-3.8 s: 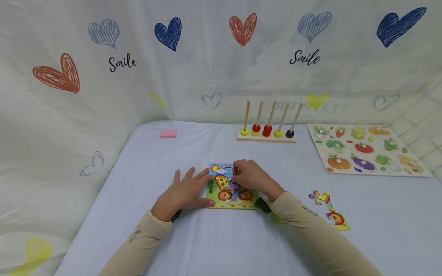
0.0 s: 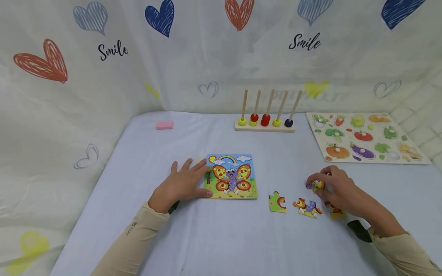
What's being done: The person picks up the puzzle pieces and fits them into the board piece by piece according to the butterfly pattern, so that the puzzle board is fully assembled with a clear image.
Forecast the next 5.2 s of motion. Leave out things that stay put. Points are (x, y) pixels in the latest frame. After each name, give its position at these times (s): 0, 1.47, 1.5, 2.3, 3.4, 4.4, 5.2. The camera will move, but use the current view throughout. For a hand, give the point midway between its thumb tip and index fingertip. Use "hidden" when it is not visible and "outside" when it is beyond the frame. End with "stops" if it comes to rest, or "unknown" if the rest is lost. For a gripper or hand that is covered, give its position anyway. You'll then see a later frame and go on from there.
yellow wing puzzle piece with purple tab: (317, 186) (314, 183) (314, 183) (300, 174) (266, 165) (244, 172) (241, 173)
right hand: (318, 192) (323, 180) (322, 180) (308, 172) (274, 162) (251, 167) (248, 171)

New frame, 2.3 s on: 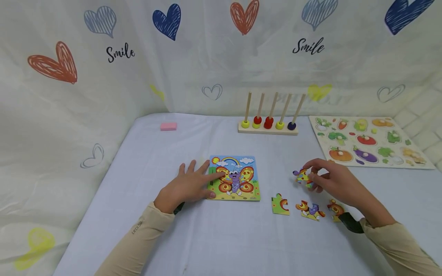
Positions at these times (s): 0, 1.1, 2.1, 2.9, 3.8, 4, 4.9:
yellow wing puzzle piece with purple tab: (303, 176) (269, 167) (248, 173) stops
right hand: (311, 175) (277, 164) (254, 168) (252, 173) (250, 169) (253, 167) (275, 180)

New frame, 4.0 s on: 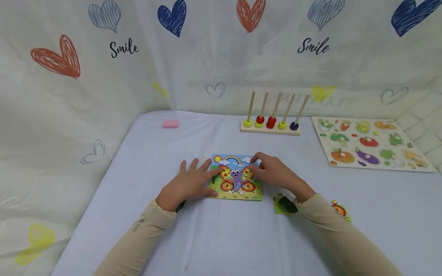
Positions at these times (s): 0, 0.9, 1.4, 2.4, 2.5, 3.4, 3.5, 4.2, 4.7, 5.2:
green corner puzzle piece: (280, 206) (280, 206) (280, 206) (281, 204) (281, 204) (280, 204) (280, 203) (279, 205) (254, 193) (235, 186)
right hand: (256, 166) (278, 180) (286, 193) (280, 206) (280, 207) (280, 207) (282, 202) (283, 199) (263, 188) (243, 180)

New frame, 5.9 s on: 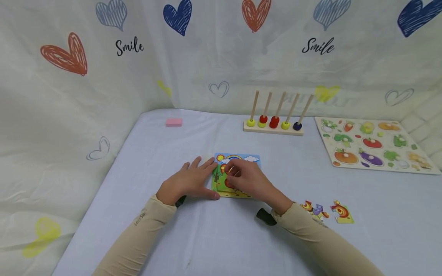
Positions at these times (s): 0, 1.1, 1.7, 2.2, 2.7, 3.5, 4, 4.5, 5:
right hand: (232, 177) (228, 180) (229, 180) (232, 176) (251, 172) (292, 178) (306, 195) (309, 207) (309, 211)

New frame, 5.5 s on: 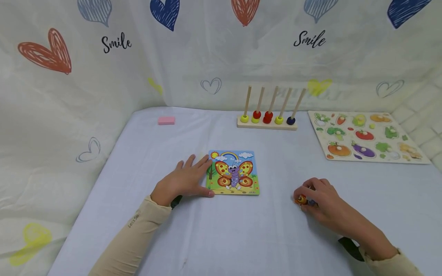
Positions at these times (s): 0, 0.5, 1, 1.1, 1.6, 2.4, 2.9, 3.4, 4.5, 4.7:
purple butterfly body puzzle piece: (307, 201) (306, 200) (306, 201) (306, 200) (301, 201) (273, 191) (252, 183) (238, 179) (233, 182) (233, 183)
right hand: (304, 207) (306, 204) (305, 204) (306, 204) (310, 200) (283, 188) (263, 182) (247, 176) (240, 180) (241, 180)

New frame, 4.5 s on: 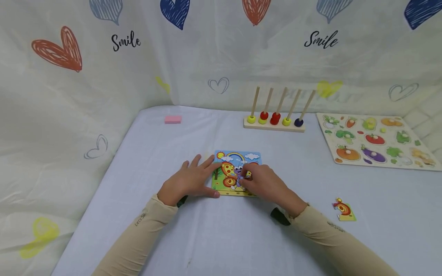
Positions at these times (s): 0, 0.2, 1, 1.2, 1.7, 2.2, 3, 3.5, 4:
right hand: (246, 182) (247, 181) (257, 173) (267, 173) (305, 178) (328, 193) (347, 219) (347, 219) (344, 210)

